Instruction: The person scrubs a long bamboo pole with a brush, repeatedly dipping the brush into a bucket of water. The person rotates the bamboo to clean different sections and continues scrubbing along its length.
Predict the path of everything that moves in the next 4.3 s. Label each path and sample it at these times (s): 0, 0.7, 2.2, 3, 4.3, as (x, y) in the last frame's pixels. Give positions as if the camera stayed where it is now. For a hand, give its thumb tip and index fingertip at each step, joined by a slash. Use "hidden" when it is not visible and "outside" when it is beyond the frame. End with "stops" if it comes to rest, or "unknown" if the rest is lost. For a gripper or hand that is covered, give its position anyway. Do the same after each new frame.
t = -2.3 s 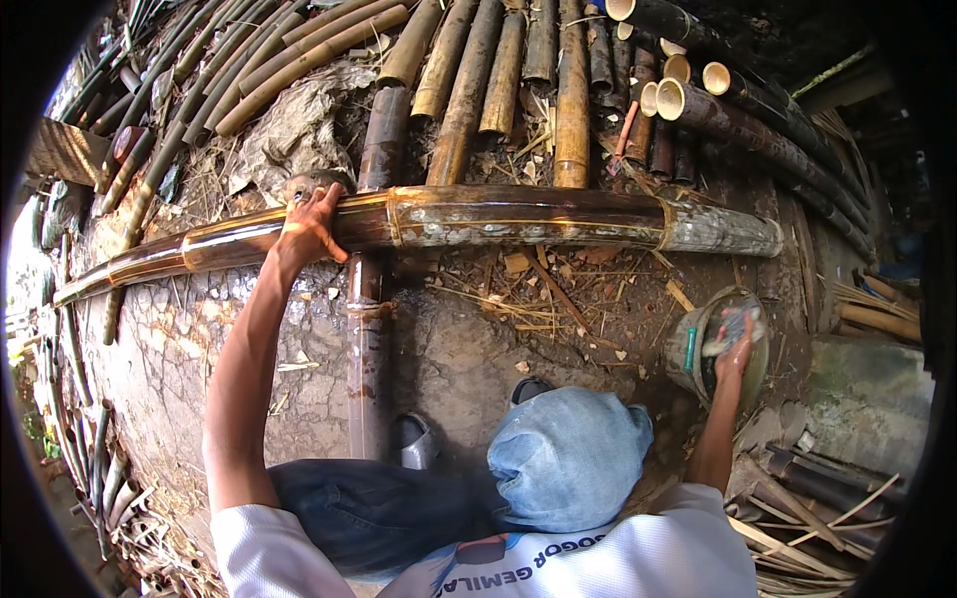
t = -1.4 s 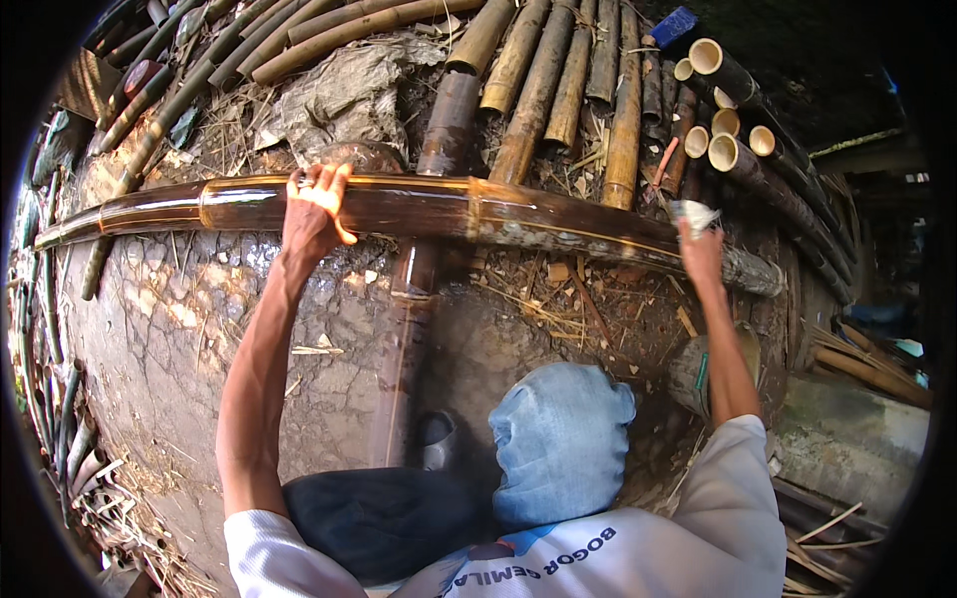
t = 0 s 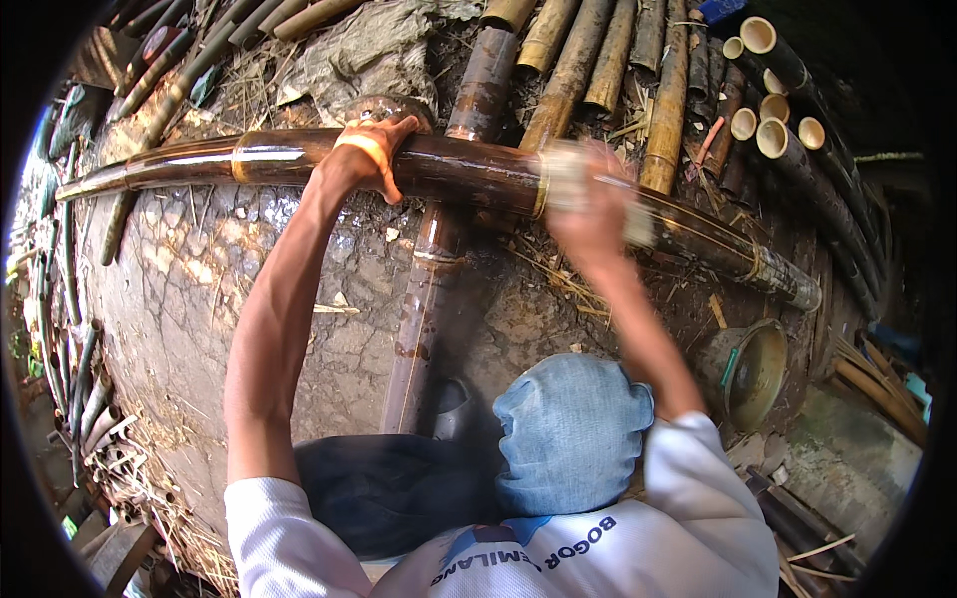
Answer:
long dark glossy bamboo pole: (411, 164) (362, 150) (369, 143) (333, 146) (412, 130)
pale fibrous scrubbing brush: (591, 191) (502, 158) (305, 135) (401, 139) (607, 150)
left hand: (389, 204)/(411, 121) (352, 176)/(346, 114) (267, 172)/(254, 118) (267, 173)/(248, 121) (368, 182)/(350, 94)
right hand: (575, 181)/(579, 151) (501, 168)/(494, 125) (322, 148)/(279, 114) (412, 160)/(357, 119) (604, 166)/(592, 127)

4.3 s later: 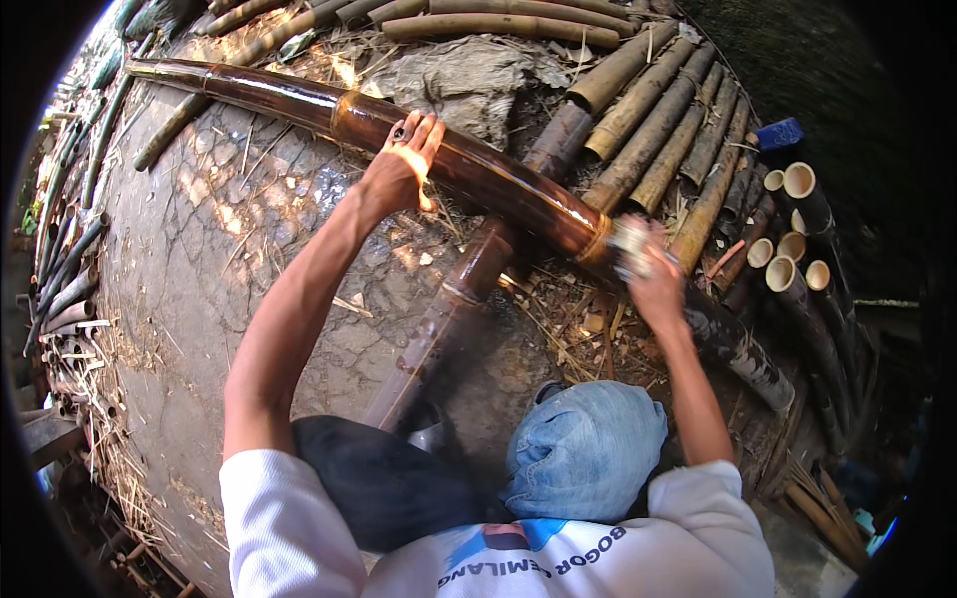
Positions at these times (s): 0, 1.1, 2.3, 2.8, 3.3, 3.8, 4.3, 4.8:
long dark glossy bamboo pole: (478, 172) (488, 182) (480, 191) (441, 202) (466, 173) (444, 170) (421, 176) (431, 161)
pale fibrous scrubbing brush: (639, 248) (689, 294) (750, 347) (616, 304) (537, 213) (642, 249) (629, 259) (500, 162)
left hand: (423, 203)/(437, 118) (447, 202)/(478, 143) (419, 198)/(446, 139) (384, 206)/(406, 142) (397, 168)/(427, 118) (395, 179)/(418, 126) (412, 196)/(426, 137) (414, 196)/(427, 130)
right hand: (631, 261)/(633, 224) (671, 290)/(676, 266) (724, 328)/(740, 315) (595, 299)/(617, 264) (532, 228)/(531, 178) (623, 256)/(640, 226) (622, 269)/(620, 224) (502, 185)/(496, 138)

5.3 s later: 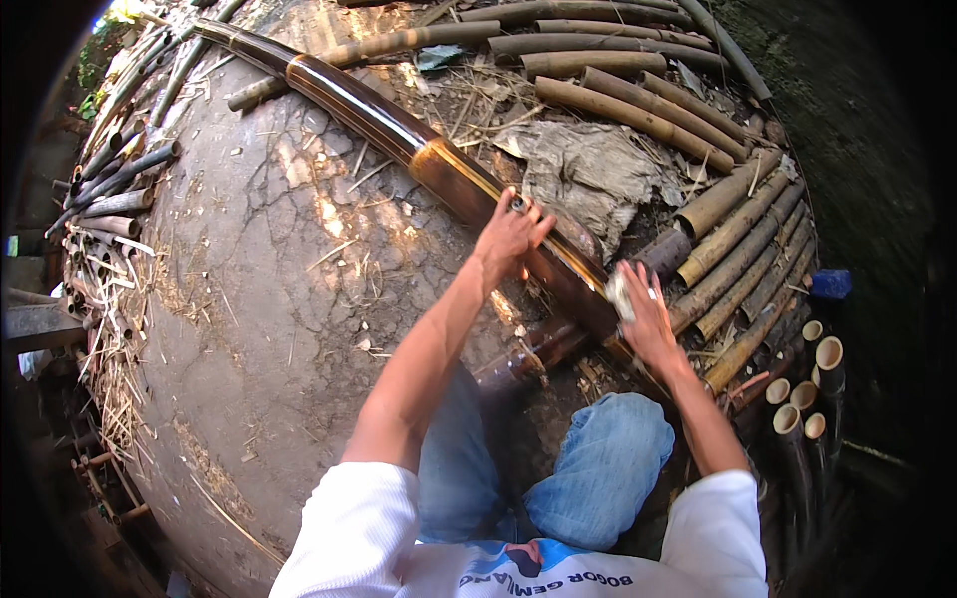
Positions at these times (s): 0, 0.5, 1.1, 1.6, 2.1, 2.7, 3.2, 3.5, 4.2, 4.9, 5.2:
long dark glossy bamboo pole: (535, 247) (499, 224) (499, 214) (491, 218) (502, 217) (502, 223) (494, 211) (503, 222) (513, 256) (555, 294) (549, 288)
pale fibrous scrubbing brush: (627, 295) (569, 311) (456, 139) (448, 145) (432, 161) (459, 223) (559, 240) (496, 187) (611, 305) (654, 390) (640, 366)
left hand: (517, 277)/(549, 216) (412, 134)/(361, 159) (435, 112)/(369, 141) (422, 118)/(363, 149) (426, 115)/(364, 146) (412, 124)/(353, 156) (418, 123)/(356, 151) (411, 116)/(367, 142) (364, 110)/(362, 124) (524, 305)/(567, 265) (514, 293)/(561, 253)
right hand: (628, 321)/(626, 269) (595, 313)/(538, 283) (466, 162)/(460, 115) (464, 171)/(445, 118) (440, 175)/(421, 117) (450, 204)/(434, 162) (551, 249)/(557, 211) (477, 197)/(487, 160) (592, 313)/(605, 272) (641, 381)/(661, 351) (622, 370)/(643, 328)

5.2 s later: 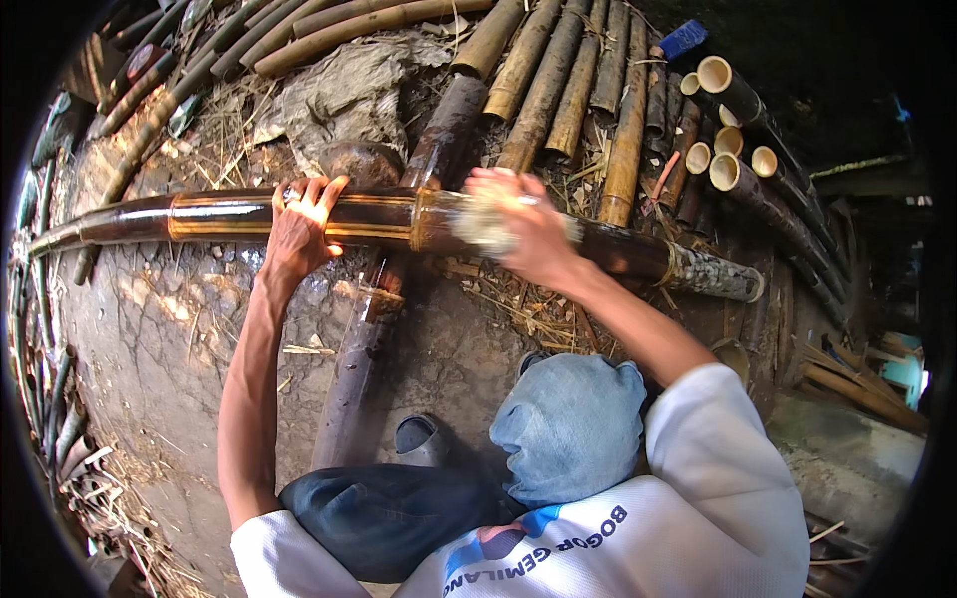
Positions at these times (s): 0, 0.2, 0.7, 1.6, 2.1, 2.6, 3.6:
long dark glossy bamboo pole: (359, 218) (362, 215) (349, 222) (346, 227) (349, 243) (354, 244) (346, 244)
pale fibrous scrubbing brush: (505, 224) (641, 241) (564, 240) (426, 210) (550, 258) (608, 260) (473, 250)
left hand: (334, 248)/(341, 178) (347, 247)/(349, 179) (334, 249)/(341, 189) (334, 259)/(330, 193) (321, 272)/(319, 213) (322, 270)/(318, 214) (306, 273)/(304, 211)
right hand: (493, 243)/(474, 183) (623, 241)/(620, 213) (556, 249)/(541, 198) (425, 231)/(400, 180) (528, 272)/(516, 216) (595, 268)/(591, 224) (467, 266)/(454, 217)

